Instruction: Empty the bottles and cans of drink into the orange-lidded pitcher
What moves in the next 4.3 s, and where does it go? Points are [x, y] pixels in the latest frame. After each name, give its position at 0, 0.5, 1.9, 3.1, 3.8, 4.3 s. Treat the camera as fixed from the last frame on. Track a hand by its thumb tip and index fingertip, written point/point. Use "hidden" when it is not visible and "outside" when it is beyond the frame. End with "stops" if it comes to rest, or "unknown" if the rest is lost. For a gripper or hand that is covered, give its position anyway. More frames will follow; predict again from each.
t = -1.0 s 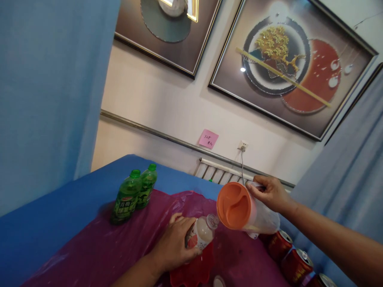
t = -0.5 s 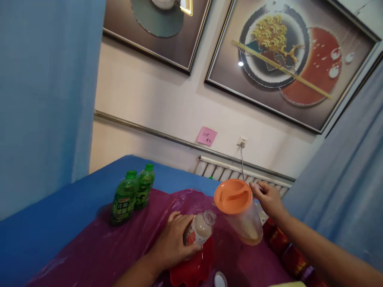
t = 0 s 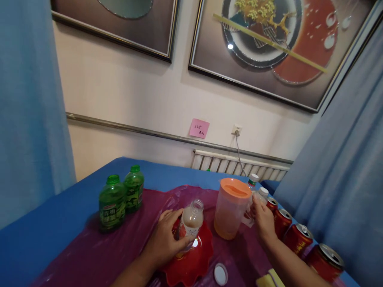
clear bottle with white and red label: [190, 225] [189, 222] [191, 230] [195, 233] [194, 231] [196, 230]
white bottle cap: [221, 274] [221, 274] [204, 207] [207, 214] [208, 212] [211, 215]
left hand: [189, 236]/[187, 211] [185, 231]/[182, 208] [187, 245]/[191, 217] [192, 249]/[196, 222] [190, 246]/[194, 217] [191, 245]/[195, 218]
right hand: [254, 197]/[255, 213] [254, 239]/[254, 235] [202, 215]/[204, 207] [208, 228]/[214, 206] [209, 224]/[212, 207] [208, 225]/[212, 214]

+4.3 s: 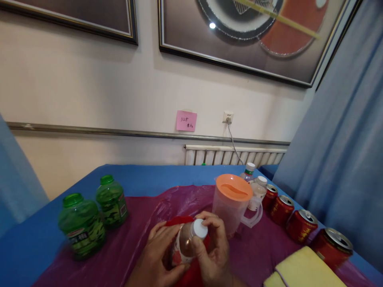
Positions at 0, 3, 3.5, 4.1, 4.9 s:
clear bottle with white and red label: [186, 245] [271, 210] stops
white bottle cap: [200, 229] [279, 194] stops
green plastic tea bottle: [82, 226] [82, 226] [80, 230] [161, 207] [177, 221]
left hand: [183, 261]/[186, 228] [66, 247]/[36, 235] [96, 230]/[80, 235] [170, 219]/[158, 206] [174, 234]/[169, 212]

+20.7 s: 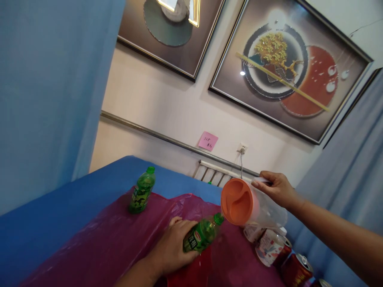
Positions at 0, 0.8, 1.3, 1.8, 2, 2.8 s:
clear pitcher with orange lid: [253, 206] [250, 208] [233, 215] stops
green plastic tea bottle: [201, 235] [200, 233] [195, 224] [196, 221] [199, 224] [268, 250]
left hand: [195, 256]/[202, 230] [193, 253]/[201, 225] [195, 233]/[193, 211] [195, 231]/[192, 210] [197, 234]/[195, 212] [198, 234]/[198, 217]
right hand: [251, 183]/[268, 189] [255, 184]/[269, 194] [258, 204]/[256, 218] [261, 216]/[256, 223] [244, 238]/[246, 226] [265, 254]/[271, 240]

